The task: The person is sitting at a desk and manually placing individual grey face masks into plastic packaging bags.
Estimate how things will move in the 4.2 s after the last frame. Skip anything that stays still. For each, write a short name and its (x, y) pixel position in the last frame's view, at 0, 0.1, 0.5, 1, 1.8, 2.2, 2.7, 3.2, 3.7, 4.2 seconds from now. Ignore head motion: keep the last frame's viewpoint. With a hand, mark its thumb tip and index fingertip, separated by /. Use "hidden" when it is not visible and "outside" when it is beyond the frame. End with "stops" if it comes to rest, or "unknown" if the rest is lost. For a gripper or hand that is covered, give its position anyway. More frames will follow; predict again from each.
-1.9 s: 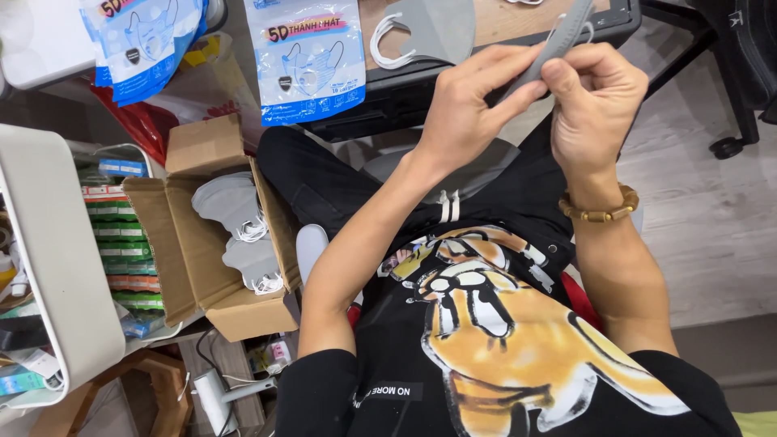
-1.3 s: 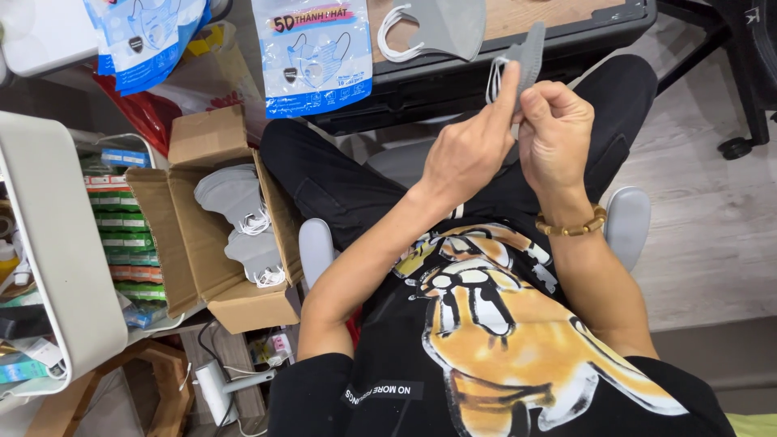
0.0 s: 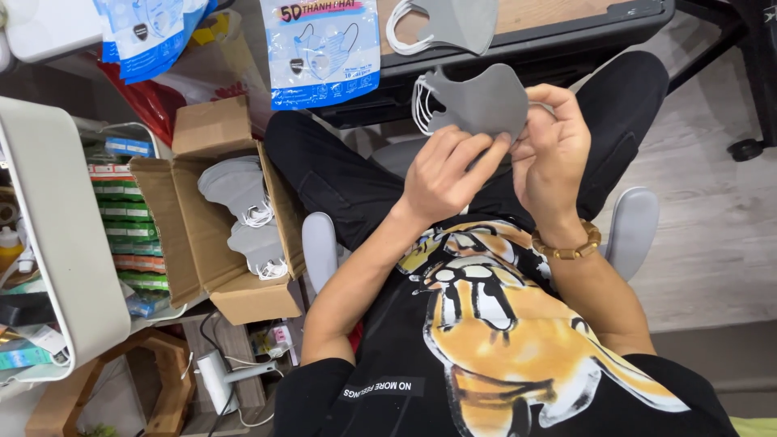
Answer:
stack of grey face masks: (478, 102) (480, 106) (469, 141) (467, 2) (478, 18) (461, 1) stops
left hand: (497, 152)/(509, 139) (508, 166)/(504, 143) (468, 113)/(464, 102) outside unknown
right hand: (536, 115)/(530, 101) (511, 119)/(513, 105) (487, 133)/(484, 113) outside/(498, 3) (483, 12)/(508, 1) outside outside (631, 40)/(643, 40) outside outside

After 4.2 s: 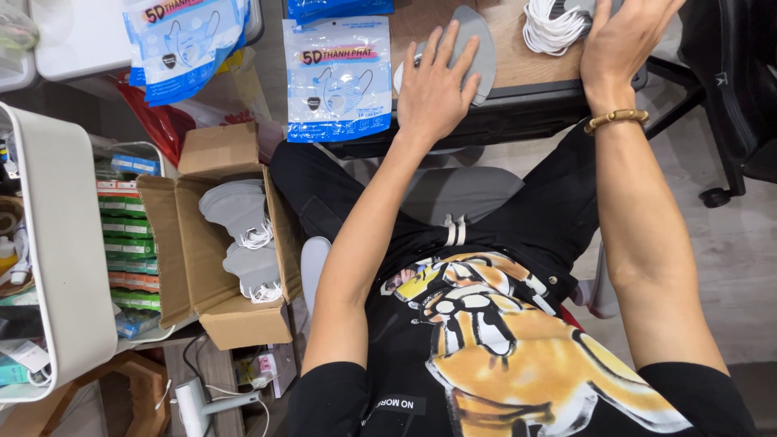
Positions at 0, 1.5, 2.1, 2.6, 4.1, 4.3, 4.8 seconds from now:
grey face mask: hidden outside (457, 63) (464, 62) (461, 54) hidden hidden
left hand: (479, 74)/(475, 36) (474, 72)/(465, 34) (448, 56)/(428, 12) (460, 56)/(450, 7) (452, 61)/(446, 33) (479, 77)/(463, 42) (477, 81)/(465, 39)
right hand: outside outside (480, 65)/(489, 39) (491, 51)/(490, 39) (482, 52)/(482, 41) (486, 47)/(486, 41) outside

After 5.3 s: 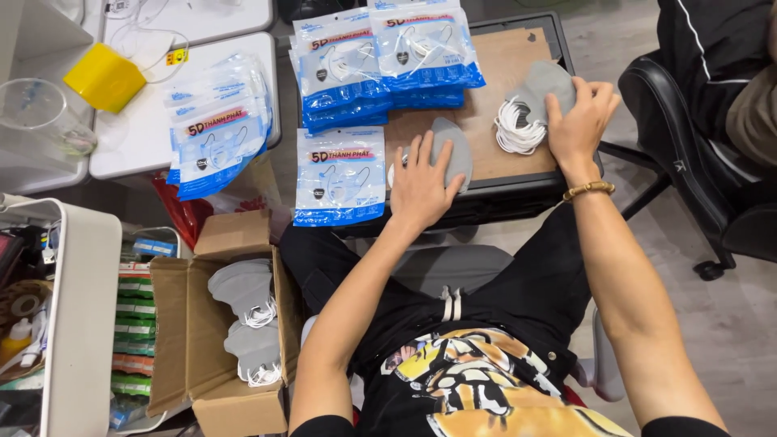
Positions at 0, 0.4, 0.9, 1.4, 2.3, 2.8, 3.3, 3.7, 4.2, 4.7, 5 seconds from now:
grey face mask: hidden hidden hidden (552, 89) (542, 86) (445, 144) (438, 149) (442, 152) (441, 154) (442, 151) hidden
left hand: (463, 175)/(448, 142) (463, 175)/(448, 142) (465, 175)/(449, 144) (465, 176)/(449, 144) (463, 175)/(447, 145) (436, 149)/(429, 125) (425, 151)/(409, 127) (423, 154)/(405, 127) (422, 162)/(410, 134) (414, 158)/(416, 150) (442, 184)/(445, 172)
right hand: (550, 95)/(574, 80) (550, 97)/(570, 81) (547, 103)/(574, 91) (549, 102)/(575, 85) (568, 93)/(562, 96) (478, 145)/(476, 152) (463, 149)/(464, 150) (466, 153)/(469, 155) (464, 150)/(470, 150) (455, 154)/(468, 143) (479, 147)/(478, 143)

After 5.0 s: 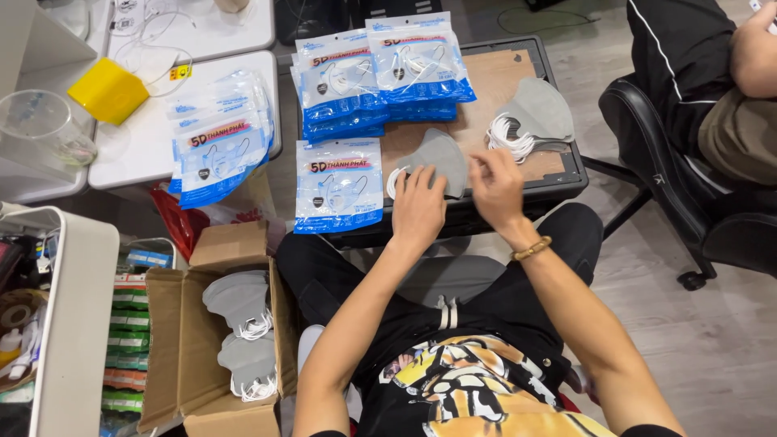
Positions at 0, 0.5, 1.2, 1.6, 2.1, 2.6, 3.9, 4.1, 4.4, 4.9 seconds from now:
grey face mask: hidden (535, 104) (537, 106) (538, 102) (457, 137) (439, 154) hidden hidden hidden hidden
left hand: (439, 194)/(442, 182) (447, 190)/(443, 180) (446, 190)/(442, 179) (444, 189)/(442, 179) (443, 167)/(418, 131) (430, 159)/(412, 137) (426, 169)/(440, 159) stops
right hand: (475, 158)/(474, 154) (540, 118)/(558, 107) (536, 126)/(562, 108) (555, 110)/(558, 118) (483, 151)/(484, 147) (460, 159)/(462, 166) (539, 110)/(565, 97) (539, 111)/(568, 90) (539, 114)/(556, 100) (535, 104)/(543, 104)

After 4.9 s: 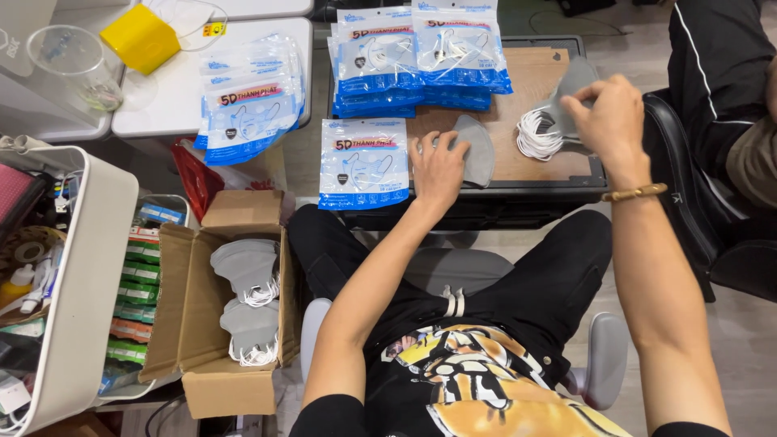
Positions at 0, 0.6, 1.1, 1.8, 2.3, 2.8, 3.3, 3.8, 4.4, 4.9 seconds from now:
stack of grey face masks: (469, 151) (469, 151) hidden hidden (471, 147) (493, 206) (472, 221) (477, 231) (480, 242) (485, 240)
grey face mask: (575, 95) (468, 130) (460, 141) (458, 149) hidden hidden hidden hidden hidden hidden
left hand: (455, 156)/(466, 147) (443, 129)/(439, 122) (431, 144)/(419, 120) (434, 150)/(423, 126) (482, 143)/(458, 118) (496, 205)/(496, 175) (508, 221)/(498, 187) (511, 238)/(485, 202) (501, 233)/(498, 209) (462, 244)/(460, 205)
right hand: (569, 101)/(577, 102) (487, 150)/(477, 143) (484, 151)/(480, 140) (483, 159)/(481, 149) (498, 159)/(499, 168) (487, 223)/(475, 209) (464, 248)/(457, 232) (465, 239)/(467, 219) (473, 243)/(467, 227) (498, 233)/(481, 228)

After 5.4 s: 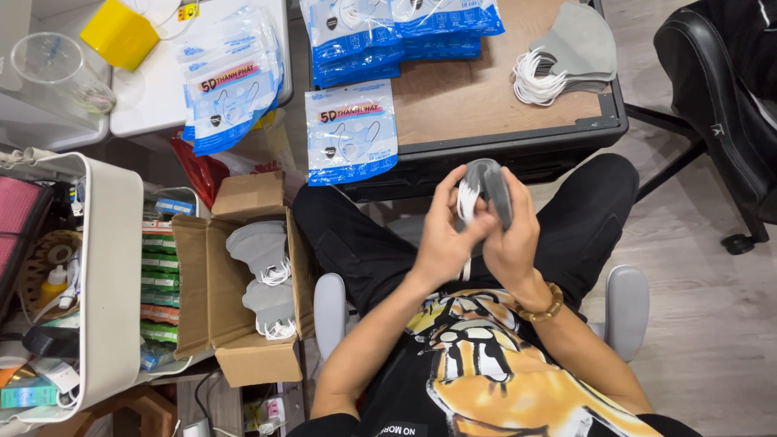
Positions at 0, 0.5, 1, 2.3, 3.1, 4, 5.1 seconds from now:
stack of grey face masks: (484, 194) (461, 192) (466, 183) (477, 222) (514, 192) (508, 222) (498, 256)
blue and white plastic mask bag: (351, 132) (351, 132) (351, 132) (351, 132) (351, 132) (457, 230) (432, 181)
left hand: (487, 217)/(459, 167) (482, 202)/(452, 166) (454, 202)/(447, 165) (472, 232)/(467, 210) (442, 200)/(427, 175) (434, 214)/(432, 188) (454, 234)/(465, 231)
right hand: (495, 199)/(506, 171) (474, 210)/(474, 185) (536, 180)/(505, 163) (477, 234)/(471, 199) (518, 192)/(503, 172) (502, 230)/(496, 213) (478, 259)/(460, 247)

